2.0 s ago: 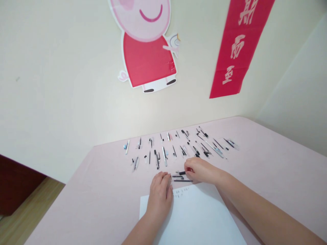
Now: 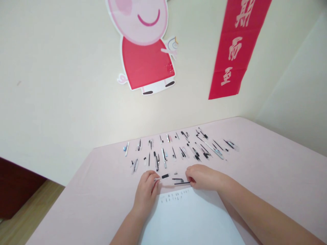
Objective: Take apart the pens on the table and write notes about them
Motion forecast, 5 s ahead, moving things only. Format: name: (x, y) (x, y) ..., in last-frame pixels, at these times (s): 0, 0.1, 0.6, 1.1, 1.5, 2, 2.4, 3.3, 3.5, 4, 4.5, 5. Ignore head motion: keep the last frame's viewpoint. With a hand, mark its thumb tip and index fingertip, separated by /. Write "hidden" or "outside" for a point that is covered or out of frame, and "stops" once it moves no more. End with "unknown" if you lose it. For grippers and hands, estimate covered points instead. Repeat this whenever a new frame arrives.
black ink refill: (183, 183) (183, 182) (187, 174) (187, 173) (187, 174) (189, 171) (188, 173) (188, 173) (187, 172) (180, 171) (173, 177) hidden
left hand: (157, 181)/(161, 180) (157, 180)/(160, 179) (153, 178)/(155, 176) (154, 178)/(156, 176) (154, 179)/(157, 177) (154, 179)/(158, 177) (154, 179)/(157, 177) (154, 179)/(158, 177) (154, 179)/(158, 177) (155, 180)/(159, 177) (158, 181)/(162, 179) (158, 181)/(161, 179)
right hand: (194, 181)/(192, 184) (196, 181)/(193, 184) (201, 176)/(197, 177) (202, 175)/(197, 177) (200, 174)/(197, 176) (200, 171)/(198, 173) (201, 172)/(198, 175) (200, 173)/(197, 174) (200, 172)/(197, 174) (192, 168)/(191, 173) (178, 176)/(177, 178) (180, 175)/(175, 172)

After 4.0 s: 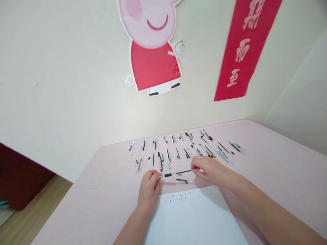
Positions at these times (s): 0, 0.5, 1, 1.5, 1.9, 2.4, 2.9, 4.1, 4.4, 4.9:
black ink refill: (184, 171) (177, 177) hidden hidden hidden hidden hidden hidden hidden hidden
small silver pen tip cone: (180, 175) (180, 175) (180, 175) (180, 175) (179, 174) (179, 174) (181, 168) (177, 170) (176, 172) (175, 173)
right hand: (196, 169)/(195, 174) (182, 177)/(180, 179) (184, 175)/(179, 173) (182, 173)/(179, 175) (182, 173)/(179, 175) (179, 175)/(177, 178) (182, 169)/(178, 170) (176, 172)/(176, 171) (176, 173)/(175, 172) (176, 175)/(174, 174)

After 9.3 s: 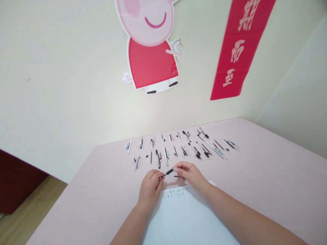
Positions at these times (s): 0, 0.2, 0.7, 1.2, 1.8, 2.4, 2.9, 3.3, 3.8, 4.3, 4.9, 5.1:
clear pen barrel with black grip: (168, 173) (168, 173) (168, 173) (169, 173) (163, 168) (179, 185) (198, 167) (207, 167) (203, 174) stops
small silver pen tip cone: (175, 169) (175, 168) (175, 169) (175, 170) (169, 160) (178, 162) hidden hidden hidden hidden hidden hidden
white paper with handwritten notes: (189, 218) (189, 218) (189, 218) (189, 218) (189, 218) (189, 218) (192, 223) (193, 225) (191, 222) stops
left hand: (162, 178)/(165, 177) (162, 178)/(165, 177) (162, 178)/(165, 177) (162, 178)/(165, 177) (162, 175)/(163, 175) (177, 182)/(179, 186) outside/(213, 222) outside/(210, 209) outside/(204, 204) (215, 244)/(200, 199) (213, 237)/(198, 196) (214, 237)/(198, 196)
right hand: (174, 170)/(173, 170) (174, 171)/(172, 167) (174, 170)/(171, 167) (174, 171)/(173, 172) (176, 167)/(172, 163) (179, 173)/(170, 167) (184, 162)/(180, 162) (188, 170)/(189, 173) (191, 181)/(191, 182) stops

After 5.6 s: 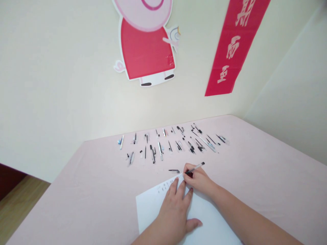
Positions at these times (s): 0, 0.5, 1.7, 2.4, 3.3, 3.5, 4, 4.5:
clear pen cap with black clip: (174, 170) (174, 170) (174, 170) (174, 170) (176, 167) (176, 166) (168, 162) (171, 163)
left hand: (206, 228)/(192, 188) (207, 226)/(192, 188) (206, 226)/(193, 189) (183, 197)/(188, 188) (177, 177)/(180, 174) (174, 170)/(177, 167) (166, 164)/(164, 162) (168, 163)/(165, 162)
right hand: (185, 175)/(186, 177) (186, 175)/(186, 177) (186, 169)/(186, 170) (189, 165)/(186, 160) (190, 163)/(187, 161) (190, 163)/(186, 161) (191, 162)/(189, 162) (189, 166)/(188, 168)

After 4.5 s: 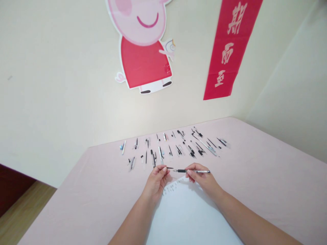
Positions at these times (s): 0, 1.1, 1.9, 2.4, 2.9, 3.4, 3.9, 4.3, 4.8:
clear pen barrel with black grip: (192, 171) (188, 172) (188, 171) (188, 171) (182, 169) (183, 172) (182, 163) (188, 159) (185, 162)
clear pen cap with black clip: (169, 168) (173, 172) (173, 172) (174, 171) (171, 169) (172, 171) (172, 159) (178, 155) (175, 158)
left hand: (167, 168)/(164, 167) (172, 174)/(169, 172) (172, 174)/(169, 172) (172, 174)/(169, 172) (169, 170)/(167, 168) (170, 170)/(168, 167) (172, 191)/(168, 181) (168, 203)/(167, 189) (165, 196)/(169, 186)
right hand: (187, 171)/(186, 172) (187, 171)/(184, 173) (187, 171)/(184, 173) (187, 171)/(184, 173) (193, 167)/(185, 167) (187, 173)/(186, 175) (191, 168)/(189, 173) (195, 163)/(193, 168) (193, 165)/(192, 169)

